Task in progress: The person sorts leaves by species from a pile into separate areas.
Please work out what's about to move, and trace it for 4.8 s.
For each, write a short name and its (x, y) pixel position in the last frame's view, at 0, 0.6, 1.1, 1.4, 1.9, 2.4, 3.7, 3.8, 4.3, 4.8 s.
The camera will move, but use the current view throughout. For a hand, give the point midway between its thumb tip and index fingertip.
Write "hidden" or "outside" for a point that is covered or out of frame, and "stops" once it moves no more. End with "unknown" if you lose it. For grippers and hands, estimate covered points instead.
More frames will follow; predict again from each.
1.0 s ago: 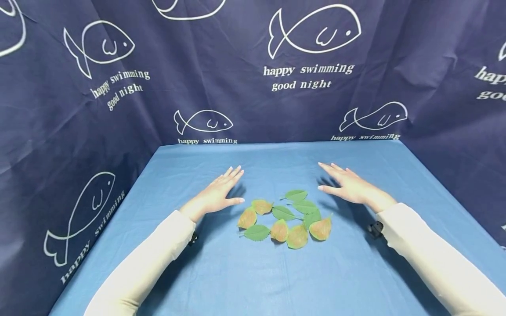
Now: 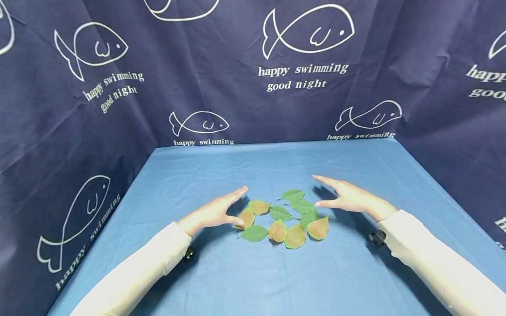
yellow-brown leaf: (318, 228) (318, 228) (318, 228) (317, 229) (317, 232) (323, 235) (318, 207) (317, 205) (316, 197) (317, 193)
right hand: (319, 190) (321, 201) (324, 212) (326, 221) (327, 227) (329, 227) (327, 201) (326, 199) (325, 192) (326, 187)

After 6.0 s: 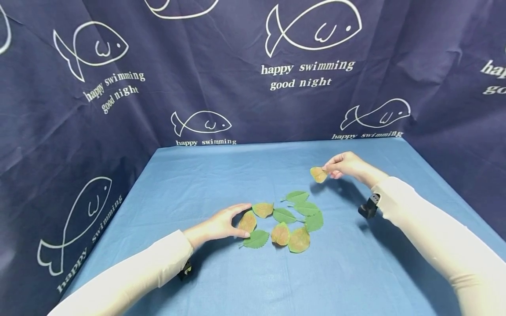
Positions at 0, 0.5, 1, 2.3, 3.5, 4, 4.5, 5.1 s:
yellow-brown leaf: (319, 175) (319, 167) (322, 162) (329, 153) (329, 159) stops
right hand: (329, 169) (331, 163) (333, 159) (344, 152) (346, 156) (343, 157) (340, 158) (346, 157)

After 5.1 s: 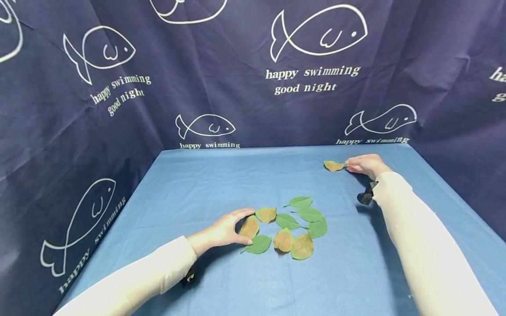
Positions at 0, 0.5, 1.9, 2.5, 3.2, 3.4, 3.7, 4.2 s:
right hand: (350, 162) (354, 164) (343, 155) (325, 154) (301, 167) (293, 175) (285, 180) (279, 196)

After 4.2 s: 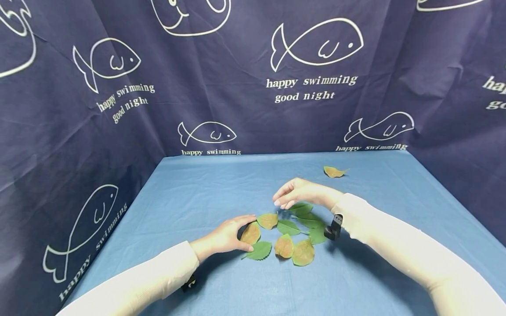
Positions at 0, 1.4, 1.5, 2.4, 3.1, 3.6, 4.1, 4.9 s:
yellow-brown leaf with green edge: (268, 221) (268, 221) (268, 220) (268, 214) (274, 202) (276, 193) (283, 185) (298, 172)
right hand: (280, 202) (280, 213) (280, 212) (281, 204) (287, 195) (291, 189) (297, 181) (312, 173)

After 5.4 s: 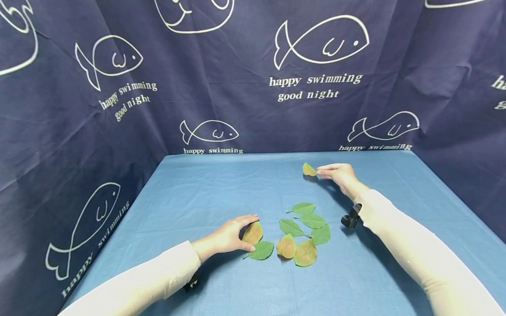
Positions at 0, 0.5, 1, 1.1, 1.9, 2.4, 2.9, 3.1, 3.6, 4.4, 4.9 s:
yellow-brown leaf with green edge: (309, 170) (314, 169) (319, 170) stops
right hand: (324, 170) (328, 170) (333, 171) (333, 172) (337, 168) (338, 168) (334, 176) (328, 179) (313, 190) (296, 214) (293, 234)

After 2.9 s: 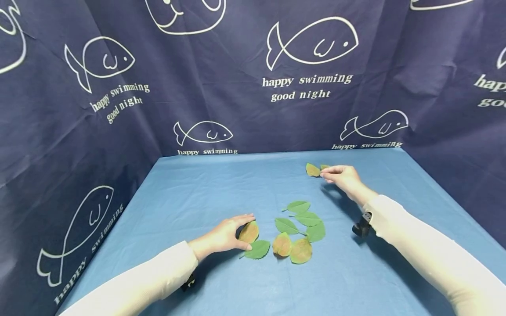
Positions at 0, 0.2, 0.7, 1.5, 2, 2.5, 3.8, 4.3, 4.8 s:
small orange-brown leaf: (282, 245) (282, 245) (282, 245) (282, 245) (282, 245) (282, 246) (281, 244) (281, 228) (285, 214)
right hand: (327, 174) (322, 177) (307, 188) (291, 213) (289, 232) (289, 235) (289, 234) (291, 220) (297, 206)

